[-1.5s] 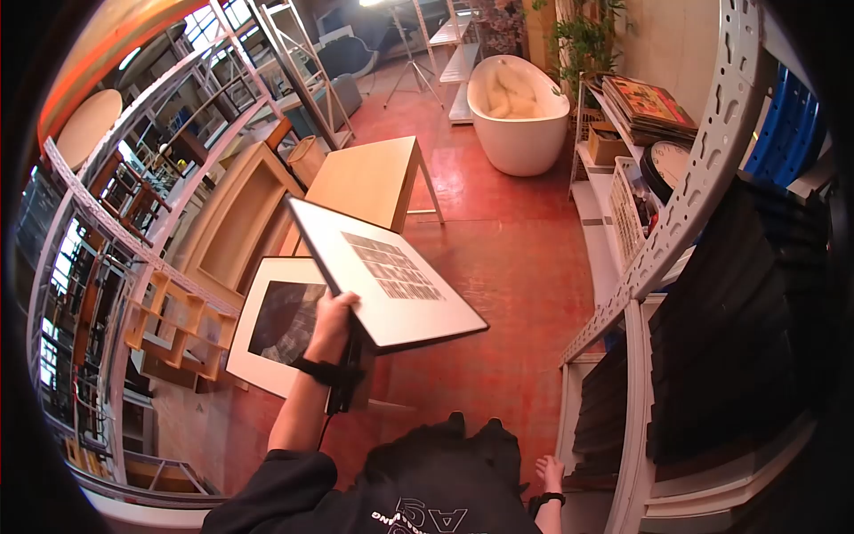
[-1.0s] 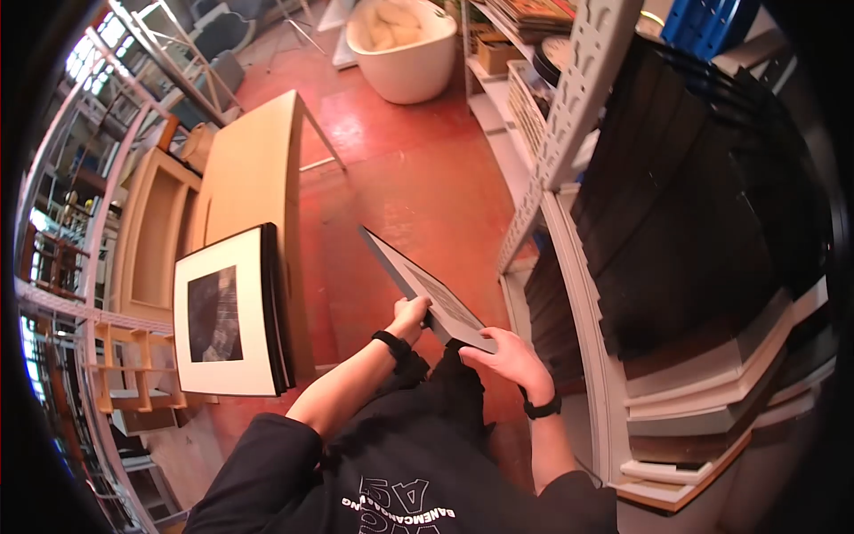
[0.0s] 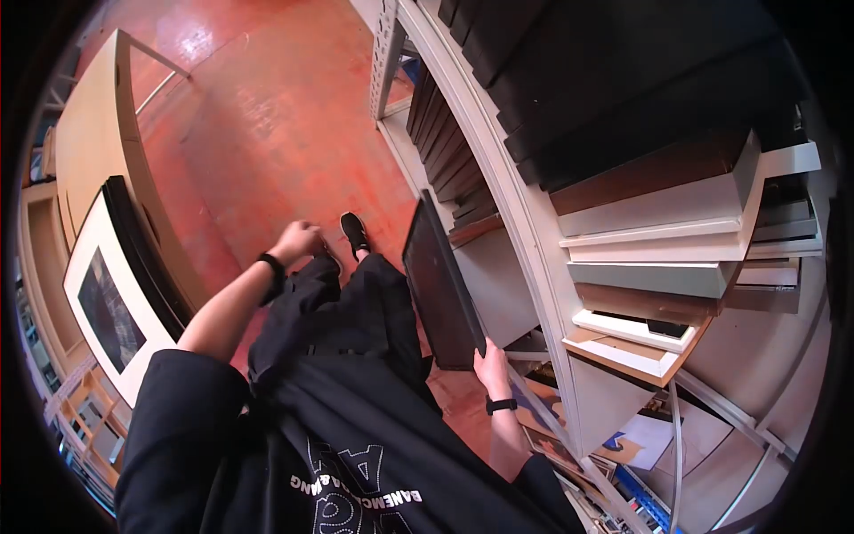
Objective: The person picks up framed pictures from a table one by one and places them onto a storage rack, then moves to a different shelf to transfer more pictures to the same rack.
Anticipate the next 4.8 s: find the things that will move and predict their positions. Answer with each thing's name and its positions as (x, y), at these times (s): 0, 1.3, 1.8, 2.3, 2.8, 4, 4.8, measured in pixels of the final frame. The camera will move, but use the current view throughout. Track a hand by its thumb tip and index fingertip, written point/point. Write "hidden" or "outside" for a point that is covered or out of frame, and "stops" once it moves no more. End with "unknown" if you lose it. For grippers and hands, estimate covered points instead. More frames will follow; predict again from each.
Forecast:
black-framed print with brown block pattern: (442, 284) (494, 269) (480, 238) hidden hidden hidden hidden
black-framed dark photograph with white mat: (111, 310) (111, 310) (111, 310) (111, 310) (111, 310) (65, 311) (48, 329)
left hand: (319, 228)/(321, 235) (214, 284)/(219, 287) (222, 316)/(227, 319) (202, 360)/(217, 355) (166, 370)/(175, 367) (55, 397)/(57, 387) unknown
right hand: (479, 349)/(484, 340) (518, 291)/(535, 296) (501, 252)/(506, 256) (449, 256)/(445, 261) (416, 239)/(411, 242) (411, 250)/(408, 253) (409, 260)/(405, 263)

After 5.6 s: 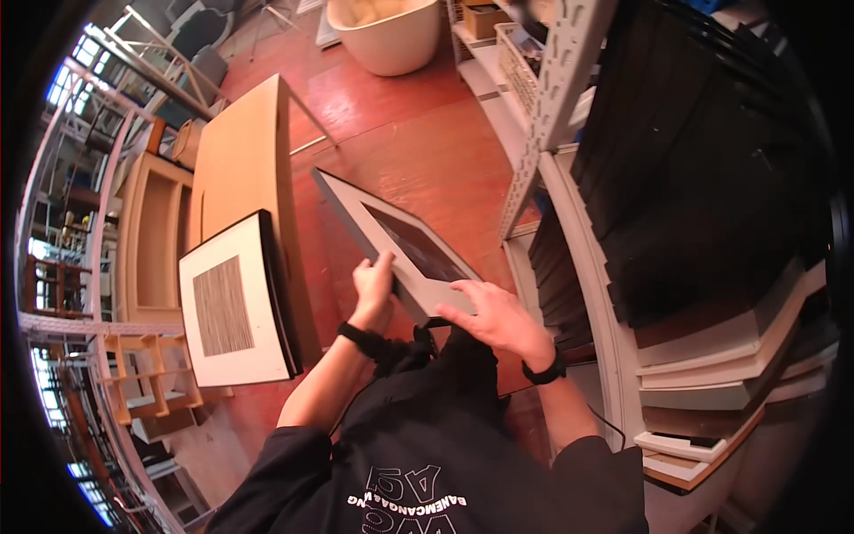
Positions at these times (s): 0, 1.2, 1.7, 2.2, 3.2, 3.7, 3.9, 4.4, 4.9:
black-framed dark photograph with white mat: (407, 250) (528, 402) (543, 456) (574, 405) (571, 364) hidden hidden hidden hidden
black-framed print with thin brown stripes: (223, 306) (223, 306) (223, 306) (223, 306) (223, 306) (223, 306) (223, 306) (222, 310) (199, 309)
left hand: (389, 254)/(390, 259) (386, 314)/(386, 320) (375, 329)/(376, 333) (366, 330)/(366, 333) (353, 367)/(354, 370) (333, 386)/(339, 391) (297, 392)/(307, 392) (259, 373)/(268, 377) (205, 375)/(211, 367)
right hand: (450, 307)/(463, 284) (538, 452)/(545, 448) (563, 491)/(566, 492) (610, 452)/(619, 446) (583, 372)/(575, 373) (518, 379)/(512, 384) (514, 357)/(509, 363) (517, 335)/(516, 340) (496, 337)/(496, 336)

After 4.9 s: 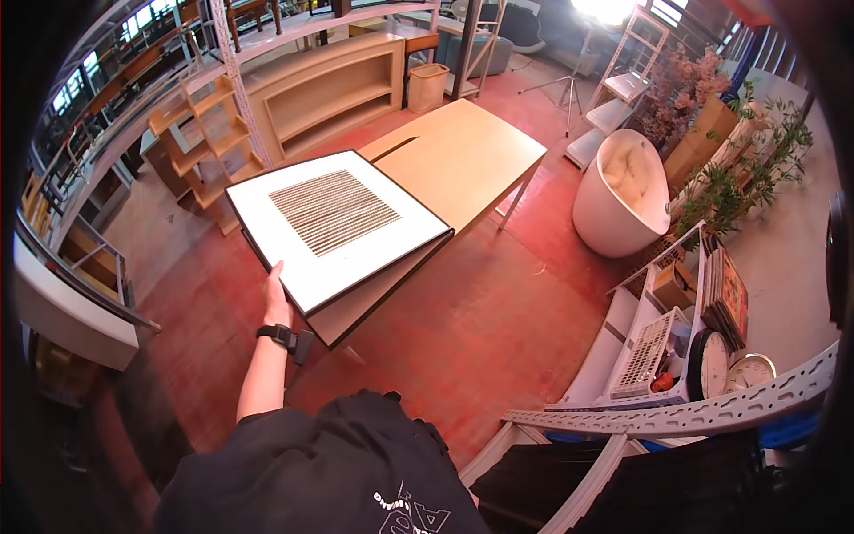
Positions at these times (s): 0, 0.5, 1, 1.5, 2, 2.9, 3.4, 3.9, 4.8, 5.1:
black-framed print with thin brown stripes: (334, 212) (345, 180) (369, 153) (481, 275) (524, 447) (432, 522) outside outside outside outside
left hand: (281, 263)/(290, 261) (297, 184)/(302, 183) (331, 137)/(333, 138) (448, 232)/(448, 234) (511, 449)/(508, 451) (469, 415)/(465, 415) (398, 376)/(393, 377) (439, 382)/(436, 385) (398, 383)/(397, 385) (375, 387)/(375, 390)
right hand: (469, 484)/(466, 482) (457, 484)/(451, 483) (438, 503)/(432, 502) (454, 495)/(449, 492) (515, 501)/(523, 498) outside outside outside outside outside

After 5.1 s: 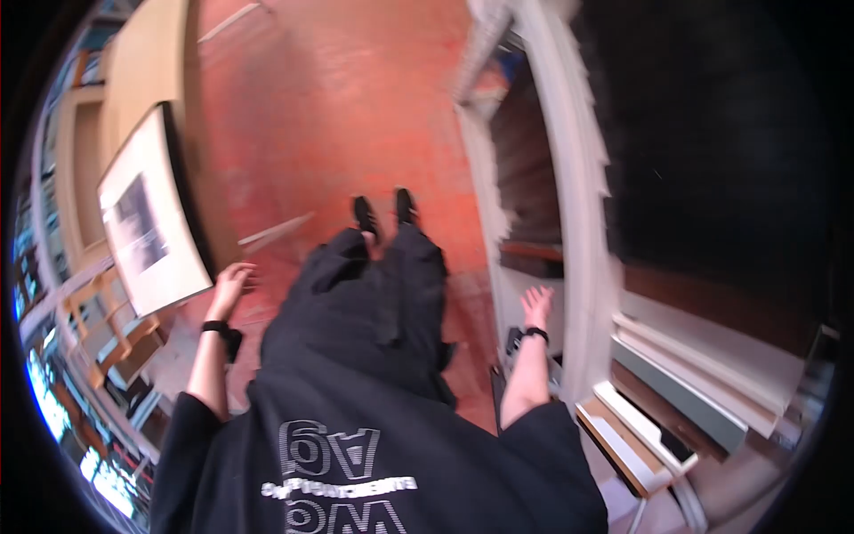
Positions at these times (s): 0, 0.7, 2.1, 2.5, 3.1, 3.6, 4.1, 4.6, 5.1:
black-framed reddish photograph with cream mat: (140, 227) (140, 227) (142, 227) (148, 223) (100, 233) (84, 220) (74, 197) (96, 224) (107, 241)
left hand: (247, 268)/(254, 267) (174, 300)/(183, 298) (168, 300)/(181, 297) (172, 296)/(180, 291) (96, 328)/(101, 310) (54, 299)/(65, 286) unknown
right hand: (552, 290)/(541, 286) (453, 267)/(447, 270) (443, 272)/(439, 275) (430, 277)/(430, 281) (439, 280)/(438, 282) (443, 270)/(437, 270) (448, 289)/(443, 295) (458, 266)/(452, 266) (330, 128)/(347, 106)

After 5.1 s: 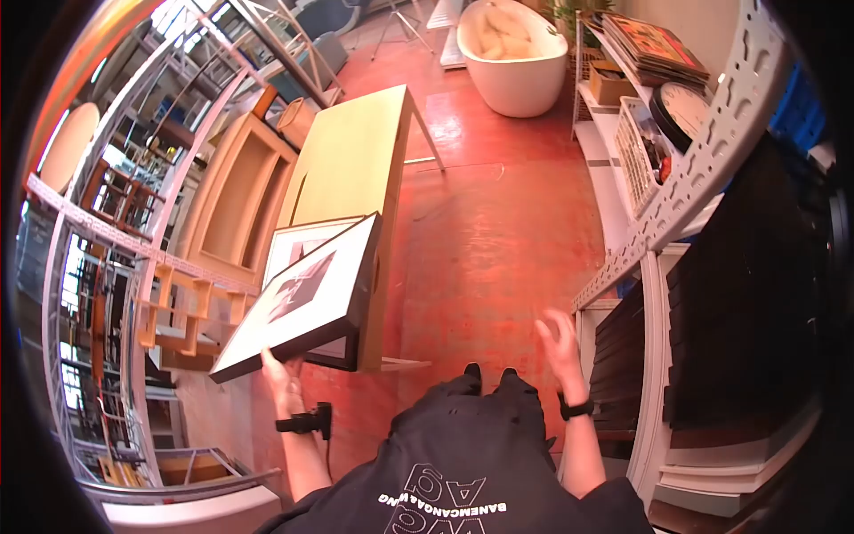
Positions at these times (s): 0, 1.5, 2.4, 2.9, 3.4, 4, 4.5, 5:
black-framed reddish photograph with cream mat: (302, 291) (462, 307) (570, 460) (555, 514) (554, 511) (594, 492) (600, 466) (605, 446)
left hand: (258, 344)/(273, 339) (446, 293)/(451, 281) (531, 377)/(528, 377) (447, 354)/(442, 354) (449, 353)/(446, 353) (445, 352)/(442, 352) (383, 373)/(380, 375) (412, 351)/(411, 352)
right hand: (543, 326)/(550, 314) (543, 383)/(554, 362) (551, 503)/(563, 500) outside outside (606, 506)/(610, 510) (617, 478)/(617, 478) (613, 475)/(608, 474)

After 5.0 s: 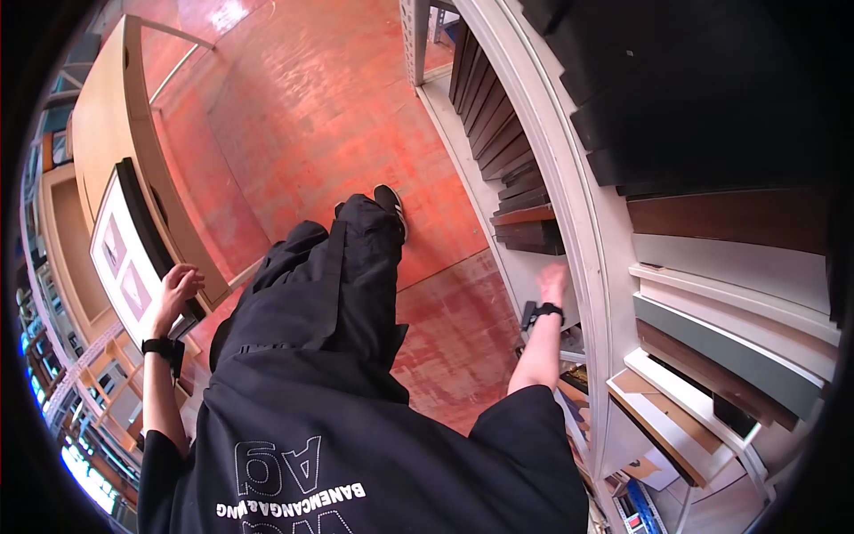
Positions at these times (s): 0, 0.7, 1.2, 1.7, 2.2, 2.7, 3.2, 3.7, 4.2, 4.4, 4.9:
framed print with two pink panels: (124, 268) (124, 268) (124, 268) (120, 258) (120, 237) (86, 265) (65, 228) (97, 129) (257, 235) (381, 302) (469, 364)
left hand: (191, 271)/(197, 270) (190, 357)/(201, 351) (162, 324)/(178, 324) (161, 304)/(173, 303) (151, 267)/(161, 257) (79, 324)/(85, 313) unknown
right hand: (561, 265)/(554, 264) (418, 254)/(415, 259) (424, 222)/(422, 225) (428, 290)/(433, 284) (416, 226)/(414, 229) (449, 251)/(451, 246) (435, 232)/(431, 235) unknown

